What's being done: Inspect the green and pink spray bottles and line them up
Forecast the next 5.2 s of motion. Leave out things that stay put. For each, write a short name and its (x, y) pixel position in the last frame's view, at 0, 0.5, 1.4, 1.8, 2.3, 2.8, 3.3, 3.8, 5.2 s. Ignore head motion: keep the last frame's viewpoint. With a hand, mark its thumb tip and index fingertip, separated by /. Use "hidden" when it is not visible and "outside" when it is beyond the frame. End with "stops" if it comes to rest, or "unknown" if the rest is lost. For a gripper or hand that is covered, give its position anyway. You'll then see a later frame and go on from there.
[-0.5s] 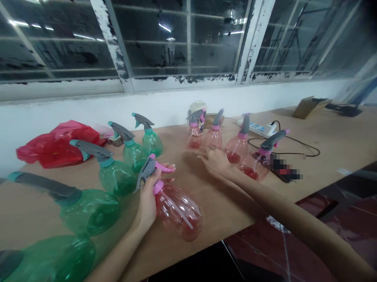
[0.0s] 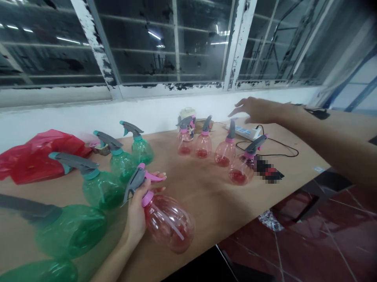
pink spray bottle: (163, 216) (161, 214) (161, 211) (161, 214) (160, 214) (160, 215) (161, 228) (167, 229) (166, 225)
left hand: (152, 179)/(158, 176) (149, 176)/(155, 174) (148, 177)/(155, 175) (148, 178)/(155, 176) (147, 177)/(154, 174) (149, 179)/(157, 172) (153, 178)/(162, 180) (160, 180)/(170, 182) (152, 176)/(168, 178)
right hand: (243, 122)/(229, 119) (236, 132)/(234, 129) (207, 129)/(204, 126) (213, 130)/(210, 125) (190, 128)/(183, 124) (195, 126)/(190, 124) (188, 181)/(181, 177) (177, 183)/(172, 179) (179, 183)/(174, 174)

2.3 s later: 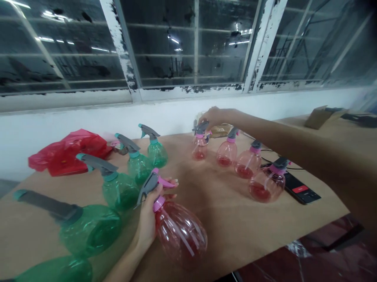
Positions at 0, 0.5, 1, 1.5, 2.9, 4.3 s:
pink spray bottle: (174, 226) (175, 227) (178, 239) (183, 239) (179, 237) (179, 249)
pink spray bottle: (200, 143) (208, 143) stops
left hand: (164, 184)/(169, 180) (165, 186)/(172, 178) (169, 185)/(177, 187) (175, 186)/(185, 189) (167, 181)/(183, 184) (177, 187)/(184, 196)
right hand: (207, 132)/(199, 127) (213, 130)/(207, 127) (206, 192)/(198, 186) (191, 189)/(185, 185) (193, 190)/(188, 179) (193, 196)/(189, 181)

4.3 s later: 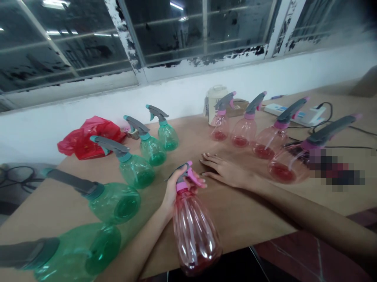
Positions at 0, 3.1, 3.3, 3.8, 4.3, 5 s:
pink spray bottle: (192, 222) (192, 123) stops
pink spray bottle: (220, 123) (220, 123) (220, 123) (219, 119) (217, 124) (208, 164)
left hand: (187, 166)/(195, 175) (193, 172)/(189, 166) (203, 156)/(201, 152) (225, 123)/(214, 112) (226, 130)/(214, 117) (221, 172)/(200, 156)
right hand: (205, 175)/(199, 162) (195, 157)/(203, 143) (212, 176)/(214, 158) (258, 206)/(250, 188) (279, 176)/(313, 156) (291, 192)/(352, 167)

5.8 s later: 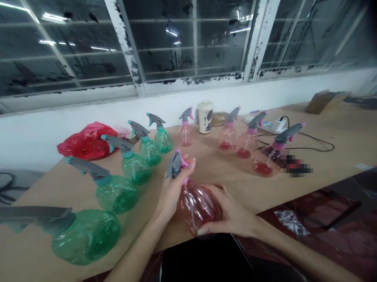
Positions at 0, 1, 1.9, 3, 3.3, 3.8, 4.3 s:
pink spray bottle: (197, 202) (197, 233) (192, 203) (192, 210) (193, 206) (194, 206) (192, 203)
left hand: (192, 164)/(186, 157) (189, 173)/(195, 181) (187, 162)/(193, 172) (189, 163)/(197, 176) (186, 162)/(201, 171) (187, 163)/(199, 172) (184, 161)/(198, 168)
right hand: (202, 238)/(196, 187) (201, 150)/(200, 157) (203, 148)/(202, 156) (204, 150)/(206, 156) stops

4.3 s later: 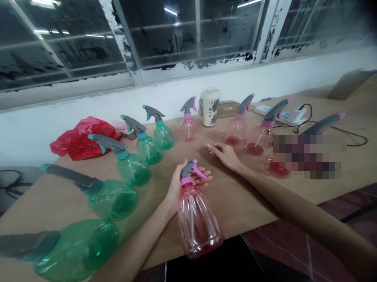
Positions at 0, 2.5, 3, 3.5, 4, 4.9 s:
pink spray bottle: (196, 211) (207, 126) stops
pink spray bottle: (237, 125) (237, 125) (235, 124) (233, 124) (229, 133) (196, 206)
left hand: (186, 161)/(203, 168) (199, 177)/(192, 161) (199, 176)/(193, 162) (199, 175)/(192, 162) (201, 176)/(195, 165) (189, 170)/(190, 155)
right hand: (210, 146)/(212, 153) (201, 142)/(209, 128) (223, 134)/(230, 125) (230, 119)/(241, 111) (225, 126)/(235, 125) (185, 230)/(189, 192)

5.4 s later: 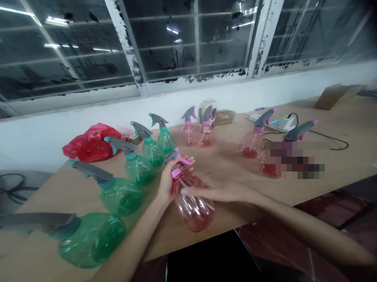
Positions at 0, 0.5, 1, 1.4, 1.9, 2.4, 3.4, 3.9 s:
pink spray bottle: (191, 196) (191, 212) (194, 211) (196, 214) (195, 213) (197, 216) (195, 213) (193, 213)
left hand: (179, 156)/(186, 156) (185, 160)/(191, 170) (183, 161)/(200, 168) (187, 163)/(194, 174) (185, 162)/(201, 170) (189, 165)/(195, 176) (189, 164)/(194, 172) (187, 162)/(203, 169)
right hand: (187, 192)/(180, 181) (212, 144)/(207, 156) (211, 150)/(213, 156) (205, 161)/(205, 157) (204, 165)/(203, 155) (206, 163)/(205, 153) (214, 148)/(213, 145) (215, 146)/(215, 142)

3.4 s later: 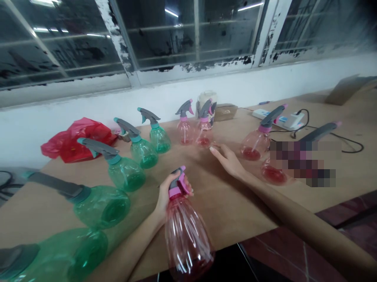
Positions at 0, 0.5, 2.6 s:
left hand: (182, 171)/(187, 181) (180, 167)/(197, 176) (199, 190)/(192, 170)

